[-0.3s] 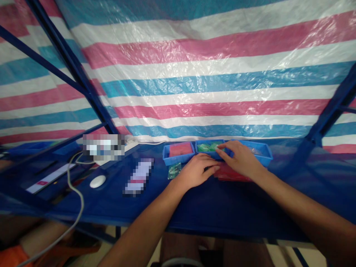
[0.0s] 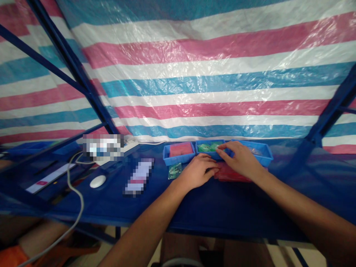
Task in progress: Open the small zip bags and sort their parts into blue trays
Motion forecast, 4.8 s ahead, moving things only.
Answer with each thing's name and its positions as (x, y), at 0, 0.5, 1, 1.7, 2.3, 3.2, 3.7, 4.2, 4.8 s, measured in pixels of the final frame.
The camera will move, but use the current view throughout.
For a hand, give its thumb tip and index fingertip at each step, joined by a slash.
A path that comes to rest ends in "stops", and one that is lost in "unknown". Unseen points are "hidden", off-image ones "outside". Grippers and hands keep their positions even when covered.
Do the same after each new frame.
pink zip bag of parts: (226, 173) (217, 157) (211, 155) (212, 151) (214, 152) (213, 149) (211, 152) (219, 148) (214, 158)
left hand: (219, 171)/(222, 172) (210, 156)/(216, 152) (211, 151)/(209, 149) (212, 153)/(208, 143) (211, 153)/(208, 149) (214, 157)/(212, 145) (210, 151)/(213, 154) (209, 152)/(207, 145) (213, 154)/(214, 157)
right hand: (219, 151)/(218, 150) (217, 152)/(214, 146) (216, 154)/(216, 152) (219, 151)/(218, 141) (218, 150)/(218, 142) (219, 149)/(221, 147) (221, 145)/(221, 142) (221, 146)/(224, 146) (216, 152)/(216, 143)

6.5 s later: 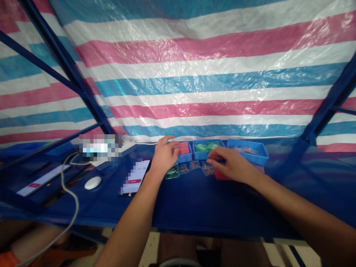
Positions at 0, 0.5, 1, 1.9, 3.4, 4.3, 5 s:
pink zip bag of parts: (182, 148) (172, 150) (172, 150) (172, 150) (172, 150) (172, 150) hidden
pink zip bag of parts: (222, 174) (221, 171) (214, 156) (209, 155) (207, 151) (204, 150) (201, 145)
left hand: (176, 149)/(181, 145) (188, 152)/(189, 156) (202, 156)/(205, 148) (203, 152)/(201, 144) (211, 160)/(210, 157) (201, 149)/(194, 140) (199, 149)/(193, 138)
right hand: (209, 162)/(209, 160) (220, 179)/(217, 175) (215, 151)/(211, 152) (215, 148)/(216, 148) (214, 148)/(213, 150) (211, 156)/(212, 152) (218, 145)/(218, 142)

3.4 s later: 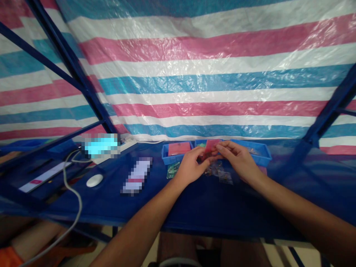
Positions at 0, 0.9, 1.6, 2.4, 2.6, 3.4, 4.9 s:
pink zip bag of parts: (211, 150) (208, 148) (205, 144) (183, 146) (176, 149) stops
pink zip bag of parts: (261, 172) (261, 172) (261, 172) (261, 172) (250, 174) (207, 158) (215, 151)
left hand: (215, 160)/(213, 157) (204, 149)/(197, 139) (203, 149)/(195, 138) (181, 146)/(185, 142) (201, 154)/(206, 151) (209, 154)/(206, 154) (206, 152)/(202, 145)
right hand: (218, 148)/(217, 150) (214, 155)/(215, 152) (221, 145)/(221, 141) (229, 171)/(222, 161) (251, 184)/(242, 178) (212, 151)/(210, 144) (217, 149)/(218, 147)

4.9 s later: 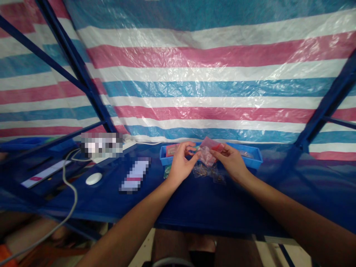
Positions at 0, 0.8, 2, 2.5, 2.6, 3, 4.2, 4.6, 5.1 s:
pink zip bag of parts: (209, 152) (207, 155) (205, 154) (209, 154) (212, 153) (202, 151) (179, 149) (181, 149) (175, 150)
small clear bag of metal parts: (201, 171) (201, 171) (201, 171) (201, 171) (201, 171) (201, 171) (201, 171) (197, 170) (203, 158)
left hand: (201, 153)/(198, 147) (208, 161)/(207, 155) (201, 154)/(194, 143) (206, 159)/(202, 145) (205, 158)/(200, 143) (199, 152)/(194, 140) (174, 149)/(177, 147) (174, 151)/(180, 150) (205, 163)/(207, 153)
right hand: (211, 151)/(213, 149) (211, 152)/(211, 152) (210, 152)/(211, 148) (209, 153)/(211, 147) (208, 154)/(210, 147) (206, 157)/(206, 151) (201, 180)/(198, 169) (204, 173)/(199, 173) (209, 162)/(208, 162)

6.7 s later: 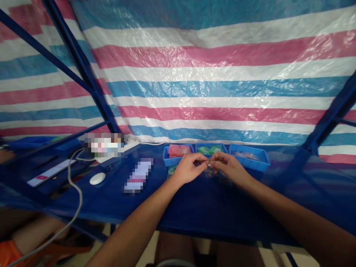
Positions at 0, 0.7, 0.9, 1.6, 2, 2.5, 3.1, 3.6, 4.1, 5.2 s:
small clear bag of metal parts: (209, 164) (209, 163) (209, 161) (238, 151) hidden hidden hidden hidden hidden hidden
small clear bag of metal parts: hidden hidden hidden (211, 173) (211, 171) (211, 161) (210, 159) (208, 159) (238, 148) hidden
left hand: (208, 164)/(210, 166) (209, 160)/(210, 160) (207, 159)/(208, 157) (215, 179)/(218, 170) (211, 172)/(215, 172) (213, 164)/(209, 159) (210, 161)/(208, 154) (210, 159)/(208, 156) (211, 167)/(215, 164) (218, 178)/(222, 174)
right hand: (210, 164)/(213, 164) (211, 161)/(212, 158) (212, 159)/(213, 155) (230, 150)/(232, 154) (216, 172)/(215, 167) (212, 168)/(210, 159) (212, 162)/(214, 158) (212, 165)/(211, 161) (240, 145)/(239, 145) (227, 153)/(226, 150)

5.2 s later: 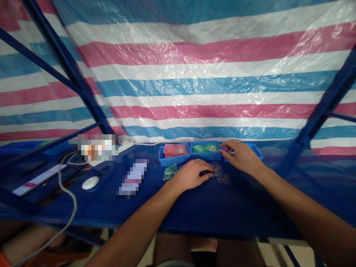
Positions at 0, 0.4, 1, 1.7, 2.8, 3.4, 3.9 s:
small clear bag of metal parts: (211, 171) (211, 170) (207, 160) (207, 157) (208, 155) hidden hidden
small clear bag of metal parts: hidden hidden hidden (205, 171) (205, 171) (208, 170) (204, 158)
left hand: (213, 177)/(217, 172) (211, 172)/(215, 168) (204, 162)/(210, 158) (207, 160)/(205, 151) (206, 159)/(204, 149) (209, 175)/(213, 170) (204, 158)/(206, 155)
right hand: (221, 151)/(221, 148) (217, 152)/(215, 149) (211, 159)/(208, 154) (209, 158)/(210, 153) (213, 155)/(210, 151) (217, 153)/(214, 149) (208, 161)/(206, 154)

